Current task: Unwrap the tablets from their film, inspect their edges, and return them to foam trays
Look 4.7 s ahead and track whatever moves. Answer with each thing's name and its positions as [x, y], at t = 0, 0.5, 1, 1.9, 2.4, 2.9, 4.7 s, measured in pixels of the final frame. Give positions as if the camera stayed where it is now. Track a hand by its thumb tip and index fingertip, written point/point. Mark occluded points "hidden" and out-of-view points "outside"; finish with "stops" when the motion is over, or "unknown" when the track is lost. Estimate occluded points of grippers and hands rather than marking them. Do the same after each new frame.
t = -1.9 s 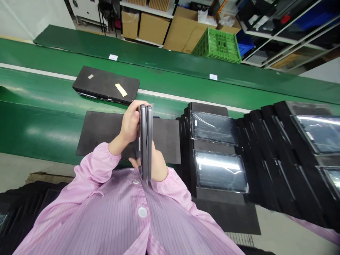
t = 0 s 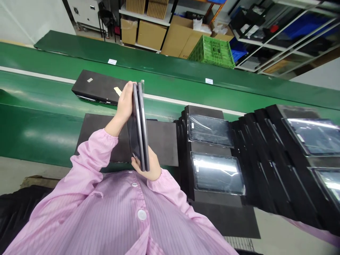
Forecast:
grey tablet in clear film: [143, 126] [140, 126] [141, 127] [150, 128] [147, 138] [146, 142] [154, 142]
grey tablet in clear film: [136, 127] [135, 126] [135, 127] [141, 133] [140, 139] [139, 142] [143, 142]
left hand: [129, 82]/[138, 89] [130, 84]/[140, 92] [130, 85]/[139, 91] [136, 96]/[143, 96] [147, 122]/[154, 100] [147, 141]/[155, 105] [127, 104]/[137, 111]
right hand: [135, 158]/[133, 144] [131, 165]/[135, 136] [141, 154]/[136, 135] [152, 145]/[141, 149] [148, 136]/[148, 116] [148, 132]/[153, 106] [138, 163]/[156, 139]

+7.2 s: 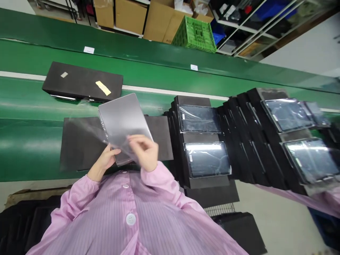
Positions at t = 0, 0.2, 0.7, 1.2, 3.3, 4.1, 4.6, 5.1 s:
grey tablet in clear film: [125, 126] [127, 130] [168, 131] [148, 137] [145, 137] stops
grey tablet in clear film: [124, 160] [127, 163] [104, 144] [84, 133] [107, 133] [116, 144] [113, 149] [111, 148]
left hand: [122, 150]/[120, 142] [123, 149]/[120, 142] [98, 154]/[97, 149] [79, 152]/[77, 149] [97, 159]/[97, 149] [83, 120]/[79, 109] [84, 115]/[84, 111] [72, 126]/[72, 123]
right hand: [131, 142]/[129, 144] [145, 141]/[148, 136] [175, 154]/[178, 148] [132, 162]/[132, 153] [134, 138]/[136, 133] [140, 149]/[139, 144] [137, 153]/[137, 148] [138, 147]/[137, 144]

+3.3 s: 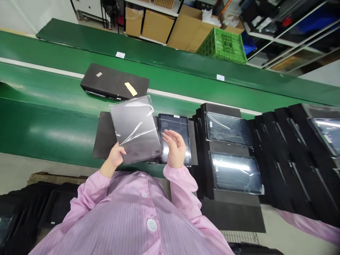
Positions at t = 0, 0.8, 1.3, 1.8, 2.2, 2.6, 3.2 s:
grey tablet in clear film: [135, 130] [150, 140] [147, 143] [146, 142] [137, 144] [144, 138] [128, 139]
left hand: [124, 152]/[124, 143] [123, 113]/[120, 103] [127, 108]/[126, 105] [121, 116]/[118, 114] [126, 112]/[121, 111] [116, 121]/[111, 111] [110, 129]/[102, 120]
right hand: [165, 137]/[167, 133] [172, 148]/[169, 144] [168, 152]/[167, 148] [171, 145]/[167, 144] [161, 147]/[158, 149] [163, 148]/[161, 145] [121, 174]/[118, 172]

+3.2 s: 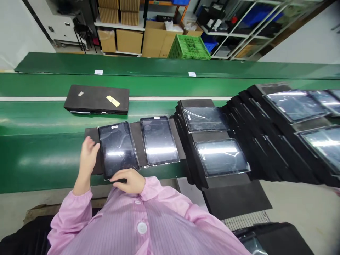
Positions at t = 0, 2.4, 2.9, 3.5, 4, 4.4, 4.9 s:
grey tablet in clear film: [159, 140] [225, 109] [206, 111] [211, 110] stops
grey tablet in clear film: [118, 149] [227, 158] [221, 154] [224, 149] stops
black foam tray: [137, 145] [227, 134] [214, 130] [218, 128] stops
left hand: [97, 143]/[89, 136] [233, 213]/[232, 207] unknown
right hand: [114, 184]/[111, 183] [243, 113]/[241, 115] [230, 110]/[232, 108] [155, 127]/[151, 120] [120, 125]/[120, 126] [121, 125]/[121, 125] [109, 179]/[113, 183]

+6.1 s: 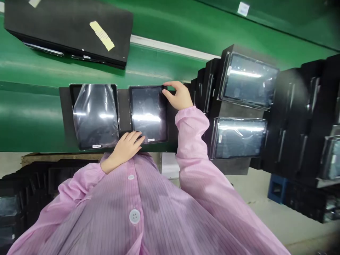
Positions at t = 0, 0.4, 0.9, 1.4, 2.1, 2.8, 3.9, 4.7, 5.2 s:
grey tablet in clear film: [96, 116] [96, 116] [96, 116] [96, 116] [97, 118] [84, 125] [115, 148] [152, 159] [155, 162]
grey tablet in clear film: [148, 114] [148, 114] [148, 114] [148, 114] [148, 117] [112, 120] [114, 156] [140, 165] [145, 172]
left hand: [140, 146]/[144, 137] [139, 140]/[138, 141] [136, 151]/[139, 143] [136, 150]/[139, 144] [93, 123]/[74, 122] [75, 115]/[90, 118] [52, 142]/[90, 119] [122, 124]/[147, 107] [135, 137]/[154, 115]
right hand: [164, 92]/[162, 85] [175, 122]/[172, 120] [155, 131]/[154, 121] [149, 147]/[144, 146] [156, 121]/[164, 121] [124, 125]/[126, 119] [125, 182]/[127, 152] [153, 166]/[153, 154] [145, 175]/[154, 150]

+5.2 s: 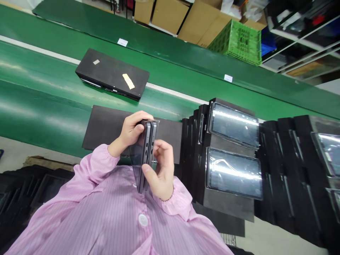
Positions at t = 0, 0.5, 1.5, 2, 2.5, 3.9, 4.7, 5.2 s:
grey tablet in clear film: [150, 152] [144, 138] [147, 120] [153, 127] [159, 138] [158, 140] [168, 120] [175, 118]
grey tablet in clear film: [143, 154] [137, 142] [141, 122] [143, 127] [145, 132] [150, 141] [154, 120] [159, 119]
left hand: [142, 128]/[154, 126] [131, 91]/[137, 101] [137, 75]/[152, 88] [131, 96]/[141, 92] [132, 99]/[140, 108] [144, 106]/[155, 115] unknown
right hand: [142, 162]/[151, 143] [135, 173]/[147, 145] [143, 152]/[143, 133] [137, 155]/[138, 139] [157, 140]/[152, 126] [154, 152]/[156, 135] [171, 122]/[166, 111] [179, 120]/[174, 111]

